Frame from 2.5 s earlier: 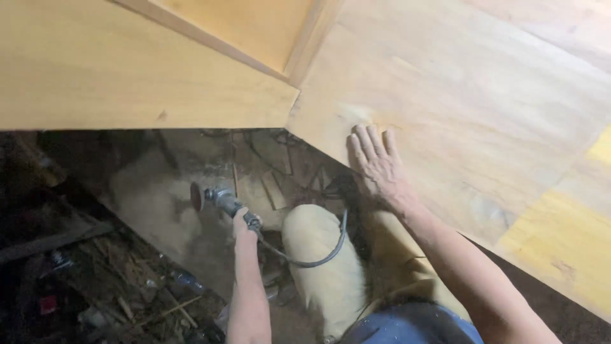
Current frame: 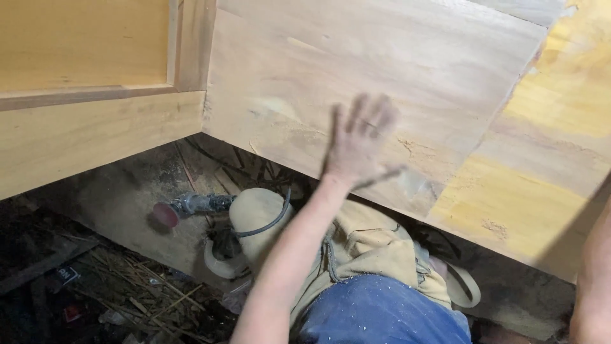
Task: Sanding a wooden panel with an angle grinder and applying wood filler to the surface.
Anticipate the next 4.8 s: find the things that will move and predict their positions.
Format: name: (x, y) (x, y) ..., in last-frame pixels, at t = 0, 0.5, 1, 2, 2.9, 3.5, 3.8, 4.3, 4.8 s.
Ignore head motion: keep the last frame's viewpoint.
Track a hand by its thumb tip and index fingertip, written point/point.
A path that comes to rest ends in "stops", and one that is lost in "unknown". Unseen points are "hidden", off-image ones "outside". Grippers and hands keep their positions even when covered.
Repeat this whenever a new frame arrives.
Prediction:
white plastic glue bottle with long nozzle: hidden hidden hidden (313, 219) (297, 205) (295, 201) (313, 210) (307, 204) (308, 205)
left hand: (408, 165)/(395, 105) (429, 224)/(433, 172) (392, 223)/(370, 172) (324, 229)/(304, 203) (309, 209)/(288, 189) (306, 204)/(285, 186) (321, 214)/(304, 191) (317, 208)/(298, 186) (319, 209)/(300, 187)

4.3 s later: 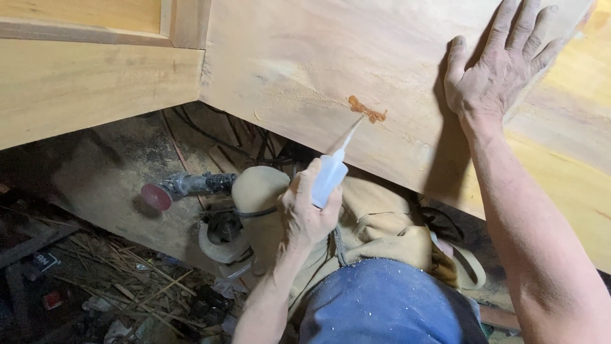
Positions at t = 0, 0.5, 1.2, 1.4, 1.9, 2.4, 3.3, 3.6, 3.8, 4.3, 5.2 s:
white plastic glue bottle with long nozzle: (327, 180) (328, 181) (274, 180) (273, 177) (273, 173) (268, 174) (259, 177) (258, 161) (251, 163) (248, 165) (261, 168)
left hand: (338, 185)/(318, 159) (340, 185)/(320, 160) (282, 186)/(265, 168) (279, 183)/(260, 165) (282, 179)/(260, 161) (275, 179)/(255, 161) (267, 181)/(248, 163) (266, 166)/(246, 147) (260, 168)/(240, 150) (256, 169)/(238, 152) (263, 174)/(252, 156)

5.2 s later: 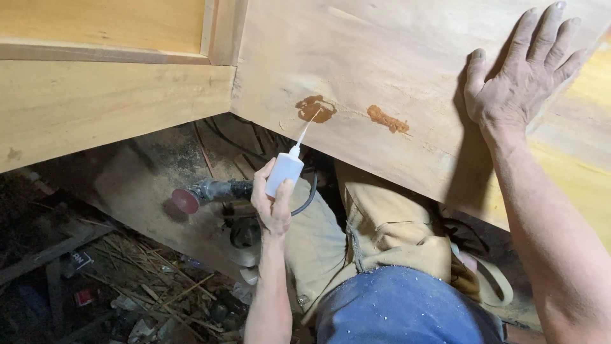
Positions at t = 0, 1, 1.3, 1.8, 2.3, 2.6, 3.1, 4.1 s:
white plastic glue bottle with long nozzle: (284, 175) (265, 125) (323, 112) (311, 98) (359, 175) (273, 222) (280, 222) outside
left hand: (285, 181)/(275, 163) (278, 132)/(237, 111) (329, 122)/(306, 105) (323, 104)/(299, 91) (362, 177)/(345, 160) (287, 214)/(254, 203) (294, 215)/(256, 201) (253, 195)/(238, 185)
right hand: (474, 55)/(535, 6) (474, 58)/(531, 7) (472, 58)/(532, 6) (469, 58)/(530, 6) (398, 150)/(429, 96) (524, 107)/(604, 69) (401, 164)/(451, 122) outside

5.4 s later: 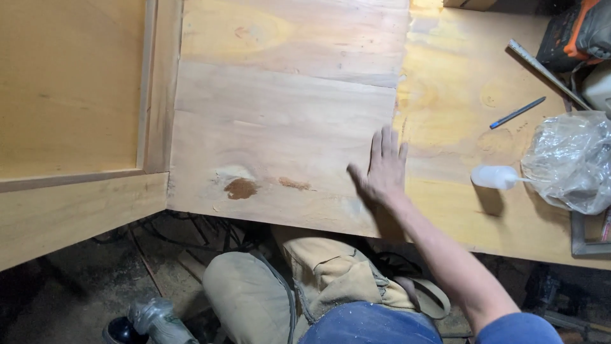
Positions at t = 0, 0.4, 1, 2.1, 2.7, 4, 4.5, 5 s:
angle grinder with sanding disc: (164, 328) (324, 239) (411, 194) (344, 187) (258, 178) (260, 207) (398, 185) (411, 150)
left hand: (135, 224)/(145, 230) (308, 295)/(298, 249) (388, 250)/(367, 224) (402, 206)/(404, 193) (318, 179)/(318, 169) (314, 209)/(317, 200) (432, 231)/(430, 228) (442, 198)/(437, 195)
right hand: (346, 168)/(373, 134) (319, 268)/(294, 243) (401, 179)/(409, 184) (325, 209)/(335, 187) (247, 207)/(260, 181) (256, 212)/(264, 198) (374, 204)/(392, 193) (384, 165)/(404, 159)

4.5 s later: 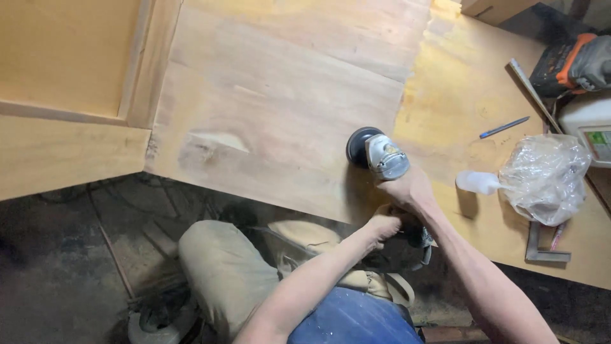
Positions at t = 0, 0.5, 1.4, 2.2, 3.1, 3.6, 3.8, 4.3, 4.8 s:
angle grinder with sanding disc: (394, 175) (412, 144) (433, 110) (401, 186) (390, 130) (410, 126) (405, 111) (279, 60) (392, 105)
left hand: (417, 223)/(414, 220) (432, 193)/(427, 190) (247, 110)/(225, 90) (256, 110)/(233, 87) (252, 120)/(233, 95) (205, 148)/(191, 127) (203, 146)/(189, 127) (202, 147)/(189, 128) (209, 149)/(191, 126)
right hand: (371, 190)/(388, 182) (388, 153)/(405, 151) (412, 112)/(421, 111) (387, 193)/(397, 185) (375, 140)/(381, 134) (396, 134)/(401, 127) (389, 116)/(394, 110) (266, 70)/(277, 65) (371, 106)/(384, 102)

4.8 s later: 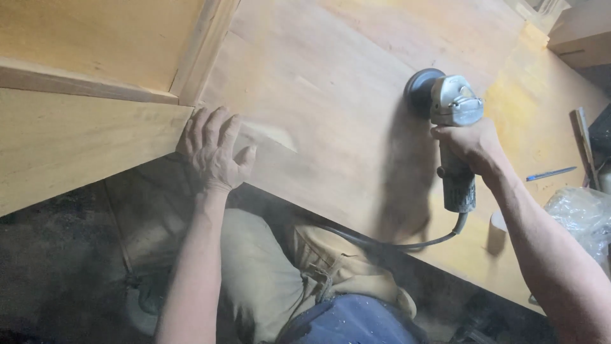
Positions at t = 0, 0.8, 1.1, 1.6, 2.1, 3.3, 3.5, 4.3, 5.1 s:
angle grinder with sanding disc: (456, 134) (464, 162) (436, 146) (318, 100) (413, 177) (300, 99) (291, 103) (450, 204) (446, 183)
left hand: (253, 144)/(239, 116) (250, 143)/(236, 118) (250, 143)/(236, 119) (243, 145)/(232, 131) (241, 143)/(230, 133) (224, 138)/(224, 150) (224, 140)/(223, 150) (227, 134)/(225, 144) (226, 135)/(225, 145)
right hand: (433, 130)/(447, 128) (447, 162)/(452, 157) (416, 147)/(422, 133) (288, 129)/(313, 117) (375, 186)/(396, 184) (271, 119)/(297, 107) (269, 116)/(290, 108) (417, 204)/(438, 198) (417, 181)/(435, 181)

